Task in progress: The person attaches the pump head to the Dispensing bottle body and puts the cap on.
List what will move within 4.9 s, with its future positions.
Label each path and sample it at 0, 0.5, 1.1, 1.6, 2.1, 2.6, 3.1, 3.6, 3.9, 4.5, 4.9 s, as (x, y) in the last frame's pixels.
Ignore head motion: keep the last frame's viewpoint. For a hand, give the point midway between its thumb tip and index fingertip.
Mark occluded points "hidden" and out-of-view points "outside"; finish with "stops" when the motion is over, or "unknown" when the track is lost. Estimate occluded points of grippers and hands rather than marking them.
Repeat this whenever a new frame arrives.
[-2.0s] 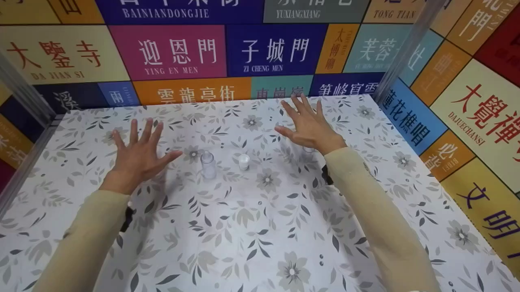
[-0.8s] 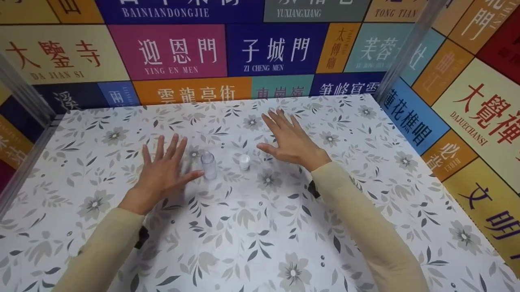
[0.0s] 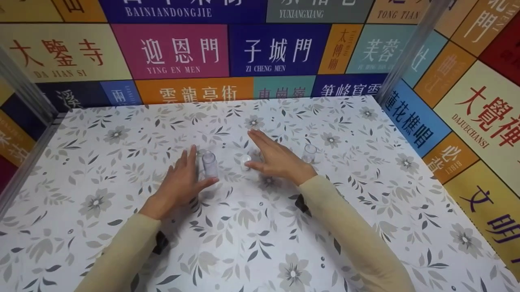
white pump head: (245, 161) (245, 161) (245, 161) (245, 161) (245, 161) (245, 160) (244, 158) (243, 155) (242, 152) (236, 146) (232, 145)
left hand: (210, 159) (212, 161) (217, 158) (219, 157) (221, 156) (219, 157) (221, 160) stops
right hand: (253, 144) (250, 149) (248, 153) (247, 154) (247, 156) (247, 157) (246, 156) (244, 152) (244, 148) (239, 142) (231, 139)

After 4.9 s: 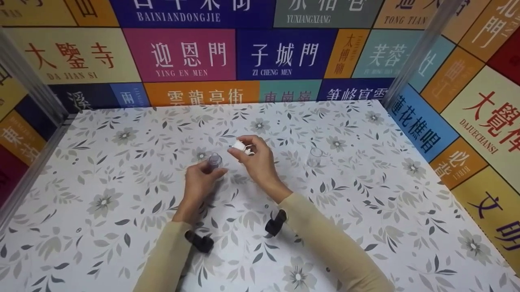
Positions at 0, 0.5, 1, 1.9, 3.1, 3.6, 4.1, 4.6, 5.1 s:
white pump head: (240, 147) (236, 146) (229, 143) (222, 144) (215, 148) stops
right hand: (238, 141) (236, 140) (230, 137) (225, 137) (218, 142) stops

